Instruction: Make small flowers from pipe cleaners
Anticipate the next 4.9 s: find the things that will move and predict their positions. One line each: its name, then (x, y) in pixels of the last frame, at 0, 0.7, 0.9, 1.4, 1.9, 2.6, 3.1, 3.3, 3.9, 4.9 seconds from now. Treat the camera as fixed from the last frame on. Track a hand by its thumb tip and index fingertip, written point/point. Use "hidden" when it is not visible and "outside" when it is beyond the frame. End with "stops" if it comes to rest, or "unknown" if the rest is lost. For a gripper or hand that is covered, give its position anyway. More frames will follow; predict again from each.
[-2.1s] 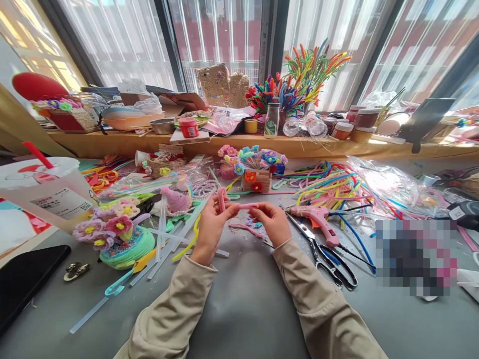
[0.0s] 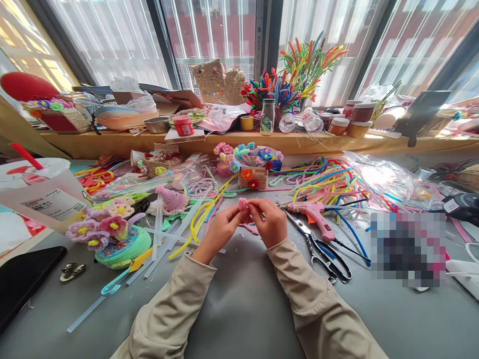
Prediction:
folded pink pipe cleaner piece: (243, 205) (244, 209) (244, 211) (245, 223) (247, 211) (244, 210) (245, 216) (247, 222) (241, 207) (221, 198)
left hand: (249, 213)/(253, 212) (250, 215)/(255, 220) (250, 216)/(254, 225) (251, 224)/(254, 236) (248, 215)/(251, 224) (246, 212)/(247, 213) (249, 217)/(252, 225) (252, 223)/(252, 231) (243, 211)/(247, 218) (232, 203)/(228, 197)
right hand: (252, 207)/(246, 206) (251, 207)/(243, 206) (247, 208)/(240, 206) (245, 213)/(239, 214) (251, 206)/(245, 205) (248, 208)/(242, 209) (247, 210)/(242, 210) (248, 215)/(243, 210) (251, 209)/(247, 207) (247, 216)/(249, 218)

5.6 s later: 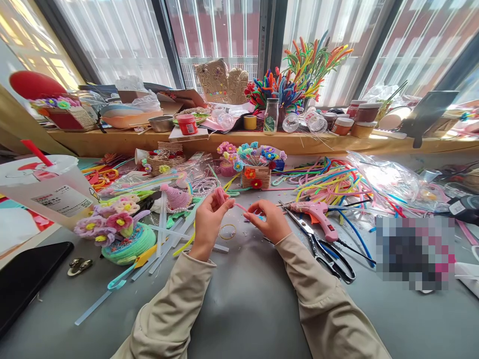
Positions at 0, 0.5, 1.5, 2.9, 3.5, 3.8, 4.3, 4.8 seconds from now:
folded pink pipe cleaner piece: (222, 197) (209, 195) (237, 202) (244, 210) (245, 216) (246, 214) (241, 207) (240, 208)
left hand: (233, 202)/(228, 197) (221, 196)/(216, 193) (241, 205)/(242, 199) (248, 211)/(248, 222) (251, 211)/(248, 226) (250, 210)/(251, 224) (241, 204)/(248, 205) (243, 206)/(242, 220)
right hand: (246, 215)/(249, 216) (256, 206)/(257, 212) (251, 207)/(247, 210) (252, 210)/(250, 208) (251, 210)/(241, 200) (253, 207)/(246, 202) (250, 210)/(242, 204) (247, 210)/(247, 207)

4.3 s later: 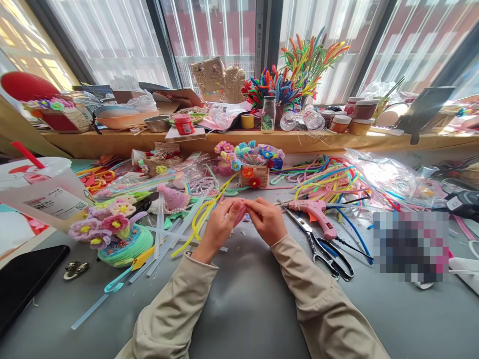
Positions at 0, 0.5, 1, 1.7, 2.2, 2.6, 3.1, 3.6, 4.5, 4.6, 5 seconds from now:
folded pink pipe cleaner piece: (239, 206) (238, 207) (240, 209) (243, 210) (241, 212) hidden hidden hidden hidden hidden (245, 215)
left hand: (239, 204)/(246, 204) (241, 206)/(241, 220) (239, 208)/(240, 218) (243, 211)/(244, 219) (247, 214)/(240, 222) (245, 213)/(242, 222) (244, 213)/(243, 223) (243, 211)/(245, 219) (241, 213)/(241, 224) (242, 214)/(240, 222) (243, 213)/(242, 219)
right hand: (248, 209)/(240, 204) (245, 209)/(245, 206) (243, 216)/(232, 204) (247, 215)/(239, 206) (245, 221)/(237, 208) (246, 220)/(239, 210) (244, 222)/(235, 208) (246, 220)/(239, 200) (243, 216)/(243, 214) (244, 214)/(245, 217) (245, 214)/(245, 220)

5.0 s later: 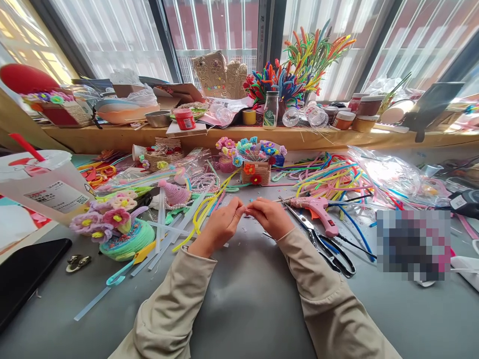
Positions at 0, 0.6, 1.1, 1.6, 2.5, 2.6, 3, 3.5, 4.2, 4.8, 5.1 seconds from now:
left hand: (245, 209)/(243, 215) (245, 211)/(244, 218) (244, 207)/(242, 211) (243, 210)/(248, 205) (241, 212)/(250, 206) (240, 212)/(250, 206) (241, 211)/(249, 207) (244, 209)/(247, 206) (246, 213)/(249, 211) (247, 212)/(249, 215) (252, 215)/(251, 223)
right hand: (247, 211)/(246, 217) (249, 214)/(250, 223) (247, 212)/(242, 215) (252, 205)/(251, 207) (252, 211)/(250, 216) (251, 213)/(248, 214) (250, 216)/(248, 220) (250, 212)/(249, 214) (251, 210)/(251, 212) (251, 211)/(248, 218) (255, 198)/(255, 224)

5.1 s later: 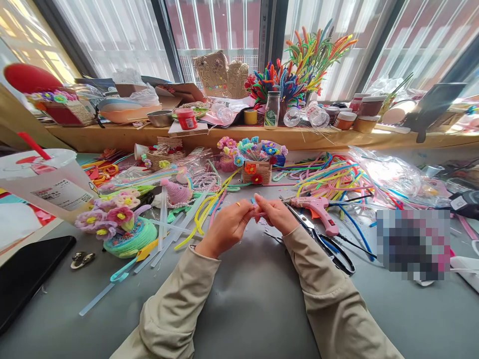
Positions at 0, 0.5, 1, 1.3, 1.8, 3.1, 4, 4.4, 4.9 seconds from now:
folded pink pipe cleaner piece: (256, 211) (258, 215) (260, 230) (261, 227) (256, 215) (250, 203) stops
left hand: (253, 213)/(252, 221) (254, 215)/(258, 225) (257, 223)/(256, 235) (257, 223)/(256, 232) (253, 221)/(254, 230) (250, 211)/(250, 217) (249, 207)/(250, 209) (248, 203)/(246, 211) (246, 202)/(245, 209)
right hand: (256, 197)/(256, 222) (253, 205)/(258, 223) (255, 201)/(259, 237) (252, 202)/(259, 232) (252, 207)/(255, 228) (254, 204)/(249, 204) (252, 198)/(255, 201) (252, 199)/(256, 203) (259, 194)/(254, 203)

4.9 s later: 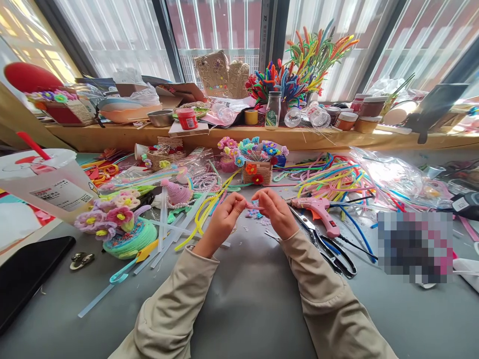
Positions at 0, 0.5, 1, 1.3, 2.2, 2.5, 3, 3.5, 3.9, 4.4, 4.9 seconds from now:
folded pink pipe cleaner piece: (252, 206) (253, 211) (252, 211) (251, 211) (249, 217) (249, 218) (248, 218) (243, 213) (239, 201) stops
left hand: (247, 203)/(246, 210) (249, 209)/(247, 216) (250, 210)/(250, 216) (250, 210)/(249, 218) (251, 216)/(245, 224) (251, 216)/(243, 227) (250, 213)/(239, 228) (246, 208)/(236, 222) (233, 196)/(230, 188) (247, 208)/(245, 212) (247, 209)/(245, 213)
right hand: (261, 195)/(255, 203) (252, 208)/(255, 221) (252, 207)/(248, 223) (251, 209)/(247, 221) (249, 224)/(252, 226) (250, 225)/(251, 227) (251, 221)/(252, 223) (246, 213)/(245, 215) (251, 207)/(250, 208) (245, 216)/(245, 220) (242, 221)/(244, 222)

